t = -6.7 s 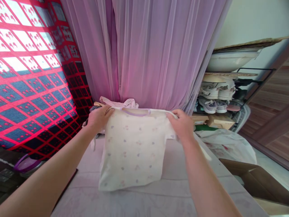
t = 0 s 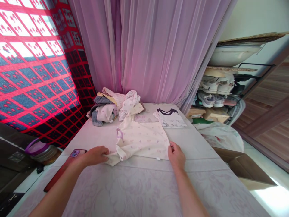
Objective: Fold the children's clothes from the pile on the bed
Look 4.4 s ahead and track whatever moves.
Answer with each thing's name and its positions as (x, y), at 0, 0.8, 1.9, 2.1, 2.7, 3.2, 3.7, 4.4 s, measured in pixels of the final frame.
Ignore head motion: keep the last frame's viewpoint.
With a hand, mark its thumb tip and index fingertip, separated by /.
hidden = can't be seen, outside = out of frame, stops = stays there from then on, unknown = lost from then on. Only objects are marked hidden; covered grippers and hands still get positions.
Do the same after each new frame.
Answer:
left hand: (108, 160)/(106, 159) (124, 143)/(125, 138) (117, 162)/(123, 161) (121, 161)/(124, 163) (130, 161)/(132, 161) (134, 142)/(134, 137) (128, 138)/(125, 132) (127, 133)/(122, 127)
right hand: (171, 146)/(170, 143) (161, 143)/(162, 139) (164, 158)/(161, 157) (167, 158)/(164, 157) (175, 159)/(167, 158) (162, 142)/(156, 139) (144, 134)/(144, 129) (146, 128)/(148, 123)

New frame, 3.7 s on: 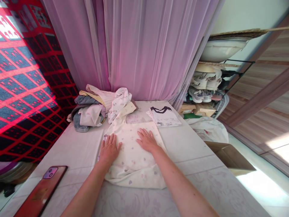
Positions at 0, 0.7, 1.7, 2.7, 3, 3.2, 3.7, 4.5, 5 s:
left hand: (120, 143)/(117, 136) (119, 138)/(113, 131) (106, 156)/(107, 149) (91, 162)/(93, 153) (97, 170)/(104, 163) (99, 168)/(104, 165) (92, 172)/(96, 168) (109, 129)/(106, 131) (116, 132)/(118, 127)
right hand: (138, 138)/(138, 131) (140, 129)/(141, 124) (165, 156)/(164, 152) (168, 156)/(168, 154) (166, 158)/(168, 160) (167, 159)/(168, 161) (167, 163)/(167, 158) (166, 161)/(168, 158) (165, 161)/(167, 158)

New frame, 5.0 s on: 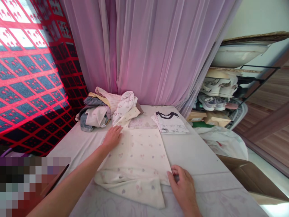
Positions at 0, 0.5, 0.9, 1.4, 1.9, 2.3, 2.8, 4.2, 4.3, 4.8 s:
left hand: (119, 134)/(121, 129) (121, 140)/(119, 132) (122, 141)/(119, 132) (122, 141)/(120, 132) (122, 140)/(120, 132) (122, 140)/(120, 132) (123, 152)/(124, 149) (121, 189)/(126, 189) (121, 186)/(125, 185) (96, 159)/(97, 159)
right hand: (168, 171)/(171, 168) (161, 153)/(158, 149) (144, 135)/(148, 130) (127, 135)/(130, 129) (145, 138)/(147, 132) (151, 147)/(152, 139) (159, 165)/(156, 161) (164, 177)/(164, 181) (166, 175)/(164, 178) (166, 173)/(165, 178)

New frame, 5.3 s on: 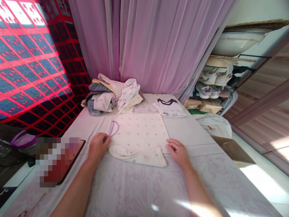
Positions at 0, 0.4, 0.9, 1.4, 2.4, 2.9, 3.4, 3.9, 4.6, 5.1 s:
left hand: (110, 137)/(108, 139) (108, 138)/(108, 140) (110, 137)/(109, 138) (110, 137)/(108, 139) (118, 129)/(115, 133) (118, 120)/(114, 122) (122, 117)/(120, 118) (132, 115)/(131, 114) (137, 112)/(138, 110) (158, 114)/(156, 114)
right hand: (168, 145)/(167, 148) (170, 144)/(169, 141) (164, 137)/(160, 134) (165, 138)/(162, 133) (165, 138)/(162, 134) (167, 138)/(164, 136) stops

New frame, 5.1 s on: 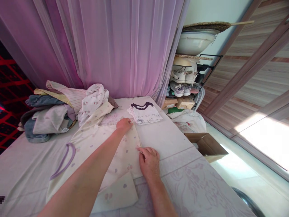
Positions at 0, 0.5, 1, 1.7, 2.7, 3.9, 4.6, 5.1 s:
cream patterned shirt with purple collar: (103, 163) (104, 161) (102, 160) (102, 160) (91, 171) (93, 161) (103, 154) (102, 156)
left hand: (132, 124)/(130, 123) (130, 124)/(130, 123) (135, 133)/(134, 125) (105, 183)/(112, 168) outside/(95, 187) (64, 181)/(70, 165) (88, 197)/(95, 176) (89, 202)/(97, 179)
right hand: (142, 153)/(137, 151) (142, 154)/(138, 152) (142, 159)/(139, 158) (147, 166)/(146, 166) (127, 188)/(129, 191) (124, 154)/(122, 149) (112, 133)/(114, 131) (104, 136)/(111, 137)

